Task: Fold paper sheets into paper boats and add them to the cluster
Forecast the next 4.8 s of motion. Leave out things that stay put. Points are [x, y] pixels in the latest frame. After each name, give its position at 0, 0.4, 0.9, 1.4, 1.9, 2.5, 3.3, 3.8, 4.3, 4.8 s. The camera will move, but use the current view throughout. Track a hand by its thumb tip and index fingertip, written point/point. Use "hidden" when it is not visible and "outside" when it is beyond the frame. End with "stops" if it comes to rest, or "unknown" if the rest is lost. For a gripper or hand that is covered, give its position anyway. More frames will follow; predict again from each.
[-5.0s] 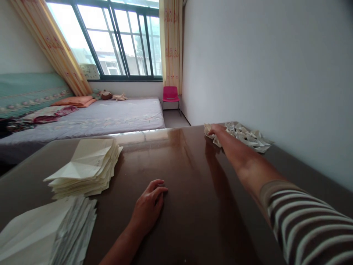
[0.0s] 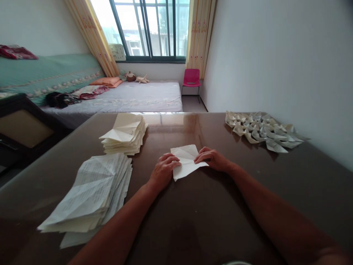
creased paper sheet with writing: [186, 161] [186, 155] [184, 155] [184, 155] [184, 155] stops
left hand: [176, 166]/[182, 167] [177, 166]/[178, 167] [176, 161]/[178, 157] [177, 162]/[178, 159] [180, 167]/[187, 162] [181, 170]/[187, 161] [176, 172]/[178, 168] [180, 162]/[182, 161] stops
right hand: [199, 164]/[194, 164] [198, 157]/[200, 163] [196, 156]/[194, 154] [197, 157]/[195, 155] [198, 157]/[196, 155] [186, 188]/[186, 160] [192, 167]/[192, 156] [196, 163]/[194, 161] [195, 156]/[190, 156] [194, 163]/[189, 160]

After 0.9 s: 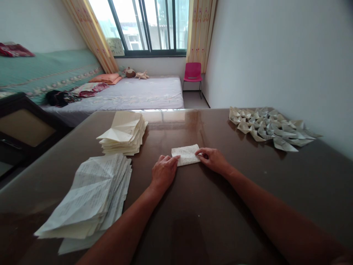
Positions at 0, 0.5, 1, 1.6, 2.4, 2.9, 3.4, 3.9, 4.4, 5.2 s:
left hand: [177, 162]/[179, 157] [178, 162]/[179, 158] [181, 167]/[189, 162] [183, 170]/[188, 161] [178, 173]/[179, 168] [181, 162]/[183, 160] [181, 160]/[184, 157] [181, 160]/[184, 159] [180, 157]/[181, 153] [182, 156]/[183, 155]
right hand: [198, 156]/[196, 153] [199, 156]/[197, 155] [200, 157]/[198, 154] [188, 190]/[188, 160] [194, 167]/[194, 155] [199, 163]/[197, 161] [197, 156]/[192, 155] [196, 163]/[191, 160] [196, 150]/[194, 154] [191, 146]/[195, 149]

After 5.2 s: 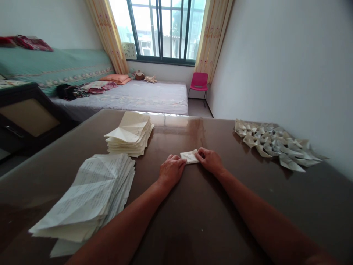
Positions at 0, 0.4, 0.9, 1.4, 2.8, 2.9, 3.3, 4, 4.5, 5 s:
left hand: [187, 163]/[187, 162] [187, 163]/[188, 162] [186, 164]/[186, 163] [185, 160]/[184, 151] [185, 166]/[184, 163] [185, 163]/[184, 159] [184, 161]/[185, 161] [185, 159]/[181, 163] [185, 160]/[181, 161] [185, 163]/[187, 158]

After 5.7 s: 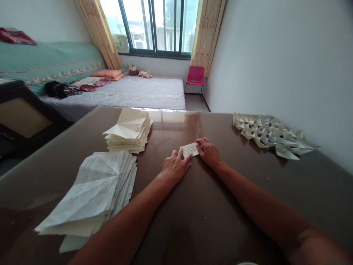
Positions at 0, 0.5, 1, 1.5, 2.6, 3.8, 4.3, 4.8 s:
left hand: [191, 164]/[192, 155] [189, 163]/[190, 157] [189, 164]/[187, 160] [188, 160]/[186, 162] [180, 154]/[174, 139] [185, 162]/[189, 161] [185, 161]/[188, 160] [187, 163]/[192, 159]
right hand: [198, 146]/[195, 143] [193, 169]/[193, 151] [193, 162]/[193, 147] [188, 154]/[183, 144] [198, 155]/[196, 154] [195, 151]/[197, 154] stops

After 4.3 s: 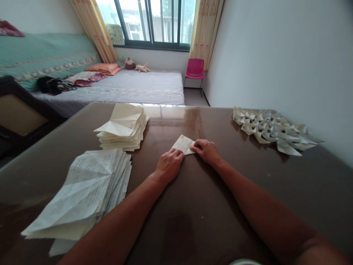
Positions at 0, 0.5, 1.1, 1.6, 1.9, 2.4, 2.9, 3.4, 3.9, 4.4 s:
creased paper sheet with writing: [184, 146] [184, 145] [184, 145] [186, 144] [186, 145] [190, 153] [191, 151] stops
left hand: [182, 159]/[185, 157] [184, 161]/[189, 156] [184, 160]/[189, 156] [176, 153]/[182, 144] [175, 151]/[181, 144] [191, 164]/[191, 165] [186, 156]/[185, 152] [186, 156]/[185, 150] [186, 156]/[186, 150] [191, 162]/[190, 161]
right hand: [191, 148]/[195, 149] [192, 147]/[195, 149] [192, 154]/[191, 154] [200, 152]/[199, 155] [201, 151]/[198, 153] [194, 154]/[193, 153] [195, 157]/[194, 157] [195, 157]/[194, 156] [195, 159]/[193, 157] [194, 160]/[193, 159]

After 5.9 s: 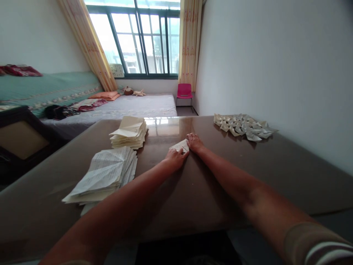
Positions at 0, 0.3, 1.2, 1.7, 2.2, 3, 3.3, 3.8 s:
creased paper sheet with writing: [180, 147] [182, 145] [181, 144] [190, 156] [188, 154] [185, 154] stops
left hand: [183, 158]/[189, 153] [182, 158]/[188, 153] [177, 153]/[183, 151] [178, 157]/[184, 157] [181, 158]/[183, 159] [179, 162]/[180, 161] [183, 163]/[180, 161] [181, 159]/[179, 162]
right hand: [187, 141]/[186, 138] [188, 140]/[189, 140] [182, 146]/[183, 147] [183, 150]/[185, 148] [190, 152]/[188, 152] [191, 162]/[187, 156] [192, 159]/[192, 161] [192, 157]/[189, 157]

